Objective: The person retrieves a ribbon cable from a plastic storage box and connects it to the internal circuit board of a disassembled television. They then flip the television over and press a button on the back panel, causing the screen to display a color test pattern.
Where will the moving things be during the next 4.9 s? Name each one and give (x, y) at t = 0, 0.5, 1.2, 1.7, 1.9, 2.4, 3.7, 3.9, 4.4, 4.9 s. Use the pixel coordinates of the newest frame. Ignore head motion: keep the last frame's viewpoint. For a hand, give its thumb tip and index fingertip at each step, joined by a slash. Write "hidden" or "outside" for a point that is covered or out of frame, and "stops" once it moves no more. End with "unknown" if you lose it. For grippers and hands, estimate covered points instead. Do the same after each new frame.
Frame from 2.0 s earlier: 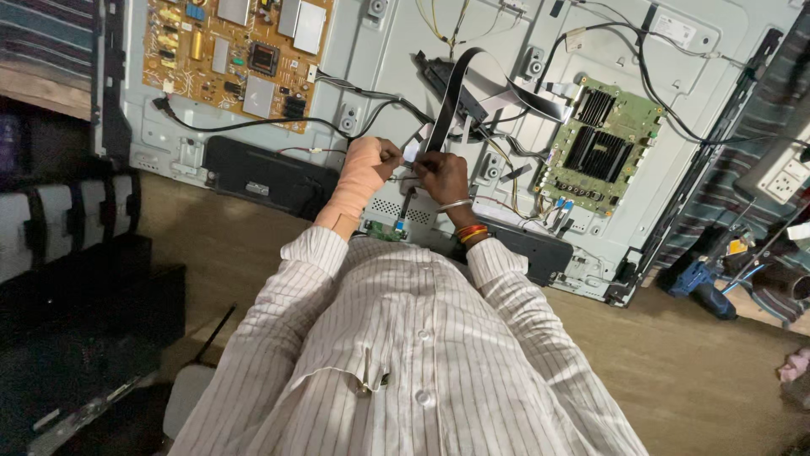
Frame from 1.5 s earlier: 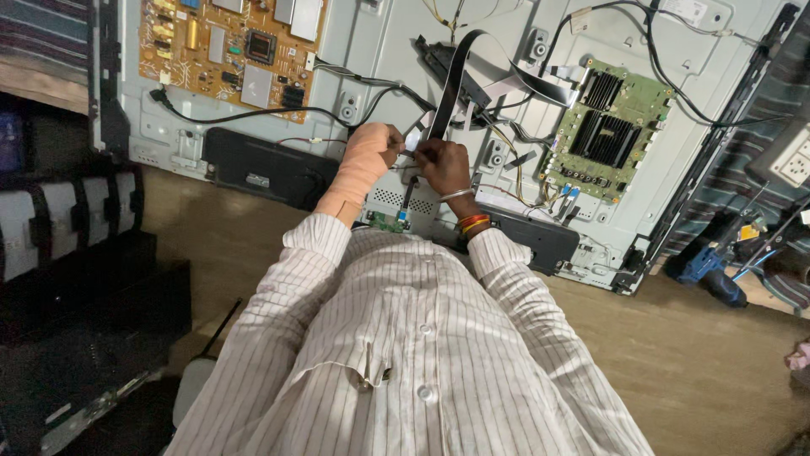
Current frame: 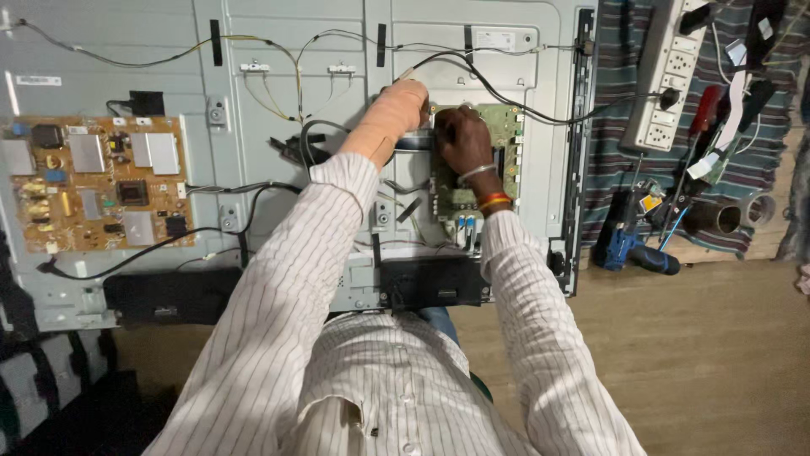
white ribbon cable: hidden hidden (397, 128) (389, 160) (389, 169) (391, 175) stops
left hand: (424, 115)/(423, 107) (417, 120)/(414, 107) (409, 118)/(406, 107) (383, 172)/(388, 165) (379, 183)/(388, 177) (376, 197)/(388, 185) (376, 204)/(390, 189) (382, 200)/(392, 190) stops
right hand: (443, 130)/(440, 118) (430, 134)/(425, 121) (430, 132)/(432, 112) (408, 165)/(397, 162) (409, 181)/(399, 174) (404, 199)/(406, 181) (403, 210)/(399, 204) (401, 204)/(398, 206) (397, 210)/(396, 205) (401, 208)/(404, 209)

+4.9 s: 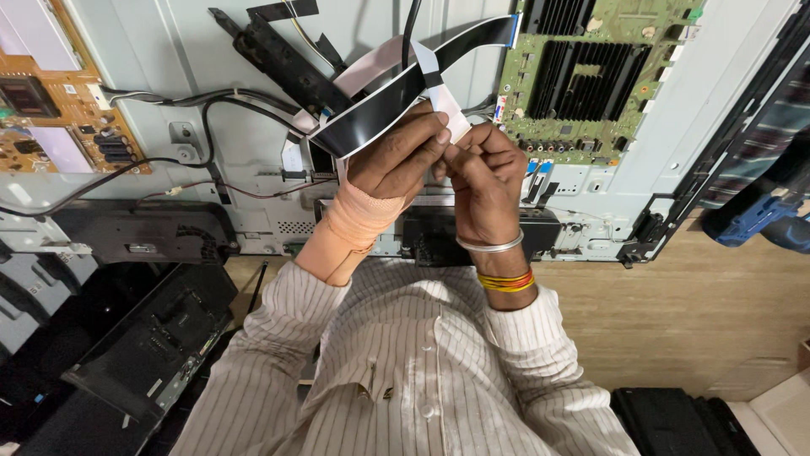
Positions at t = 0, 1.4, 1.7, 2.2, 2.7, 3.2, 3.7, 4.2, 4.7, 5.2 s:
white ribbon cable: (443, 104) (552, 319) (522, 277) (516, 297) (574, 109) (565, 41) (568, 18) (568, 15) (556, 13) (561, 15)
left hand: (433, 140)/(447, 138) (438, 60)/(445, 44) (434, 62)/(436, 48) (442, 57)/(428, 43) outside outside outside outside outside outside
right hand: (453, 147)/(459, 152) (452, 58)/(501, 55) (446, 52)/(498, 55) (444, 52)/(501, 57) (530, 4)/outside outside outside outside outside outside

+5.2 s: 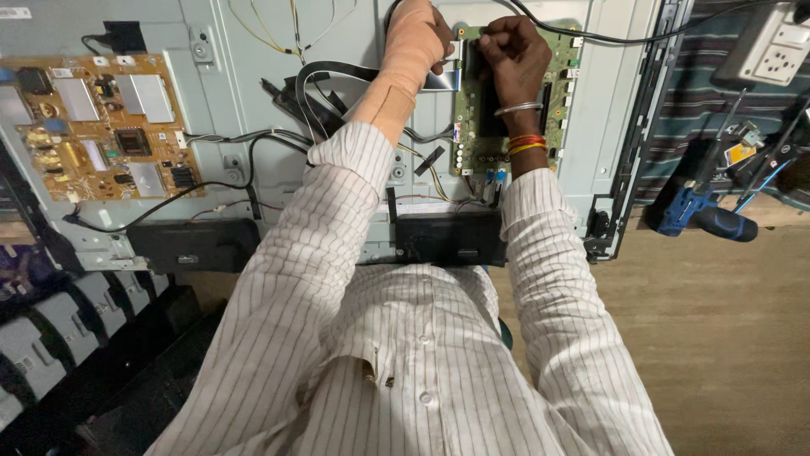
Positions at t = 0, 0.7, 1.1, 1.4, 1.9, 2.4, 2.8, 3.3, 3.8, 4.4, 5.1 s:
Sony flat-screen television: (301, 73) (301, 73) (301, 73) (301, 73) (301, 73) (301, 73) (301, 73) (301, 73) (305, 36) outside outside
white ribbon cable: (451, 52) (455, 53) (461, 52) (454, 119) stops
left hand: (447, 43)/(446, 45) (451, 37)/(441, 45) (459, 33)/(454, 20) (428, 128)/(428, 108) (344, 258)/(343, 254) (311, 280)/(309, 275) (236, 246)/(259, 235) (293, 257)/(291, 258) (151, 301)/(166, 313) outside unknown
right hand: (485, 36)/(493, 29) (483, 33)/(489, 25) (484, 34)/(489, 24) (564, 54)/(579, 40) (761, 15)/outside (711, 79)/(744, 65) (453, 263)/(457, 264) (409, 252)/(419, 236) (457, 275)/(479, 280) (463, 348)/(507, 316) unknown

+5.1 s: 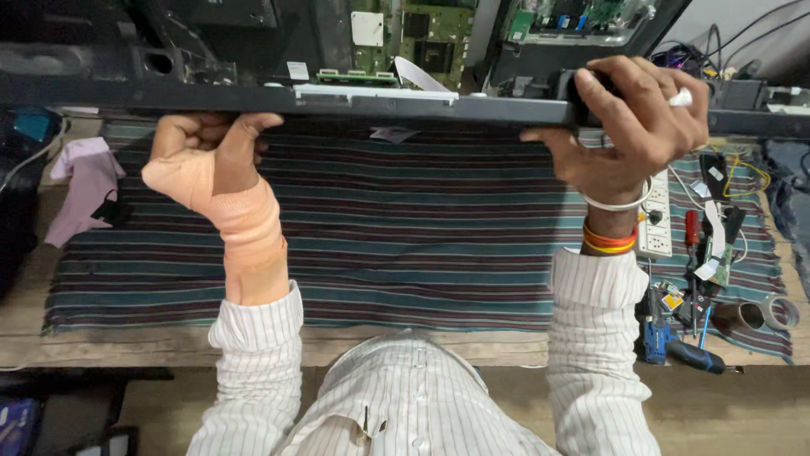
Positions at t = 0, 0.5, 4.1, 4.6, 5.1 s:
Sony flat-screen television: (399, 108) (397, 95) hidden hidden (381, 62)
left hand: (248, 101)/(235, 118) (263, 83)/(225, 114) unknown
right hand: (520, 128)/(581, 76) (533, 127)/(586, 58) (618, 225)/(653, 215) (447, 40)/(472, 1) outside

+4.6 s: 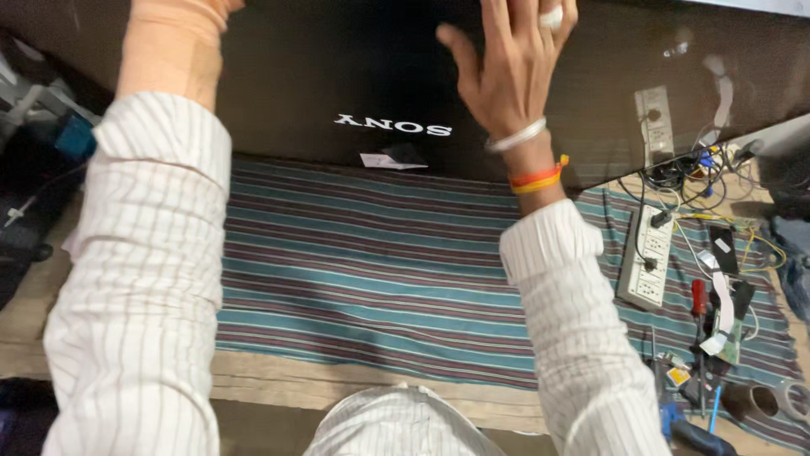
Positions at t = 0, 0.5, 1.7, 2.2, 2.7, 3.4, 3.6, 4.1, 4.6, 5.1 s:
right hand: (456, 25)/outside outside outside stops

